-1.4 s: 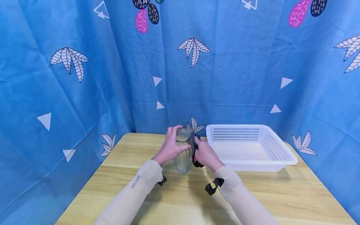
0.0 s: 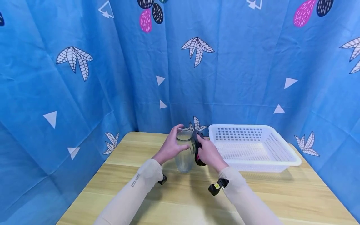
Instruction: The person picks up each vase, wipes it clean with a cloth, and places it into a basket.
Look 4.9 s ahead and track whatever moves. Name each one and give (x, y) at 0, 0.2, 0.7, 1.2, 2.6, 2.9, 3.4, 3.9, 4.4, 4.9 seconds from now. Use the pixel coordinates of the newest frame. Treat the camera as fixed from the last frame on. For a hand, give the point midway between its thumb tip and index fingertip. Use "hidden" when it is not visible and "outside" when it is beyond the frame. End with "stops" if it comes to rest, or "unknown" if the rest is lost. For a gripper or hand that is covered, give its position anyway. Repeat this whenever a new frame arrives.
dark gray and pink cloth: (199, 149) (197, 154) (198, 166) (199, 154) (199, 161) (198, 145) (197, 159) (197, 165) (199, 145) (198, 158)
right hand: (195, 140) (194, 146) (193, 159) (197, 144) (197, 152) (195, 138) (195, 152) (195, 157) (196, 138) (196, 151)

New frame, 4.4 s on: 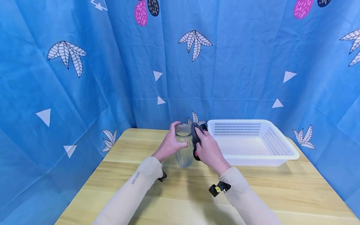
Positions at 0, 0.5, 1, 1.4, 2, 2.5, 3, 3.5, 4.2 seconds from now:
clear ribbed glass vase: (184, 146) (184, 146) (184, 146) (184, 146) (185, 146) (184, 146) (184, 145) (185, 145) (195, 125)
dark gray and pink cloth: (197, 141) (197, 154) (197, 160) (198, 160) (203, 161) stops
left hand: (181, 133) (181, 133) (181, 132) (181, 132) (181, 132) (181, 132) (181, 132) (181, 139) (195, 119)
right hand: (194, 135) (195, 147) (197, 154) (200, 155) (241, 137) (273, 134) (282, 139) stops

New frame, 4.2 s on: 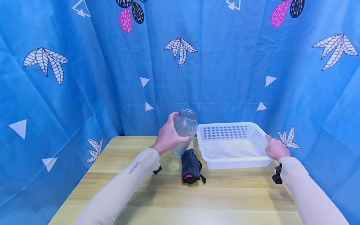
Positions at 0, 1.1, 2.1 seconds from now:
clear ribbed glass vase: (183, 131) (229, 127) (233, 145)
left hand: (183, 125) (234, 121) (234, 145)

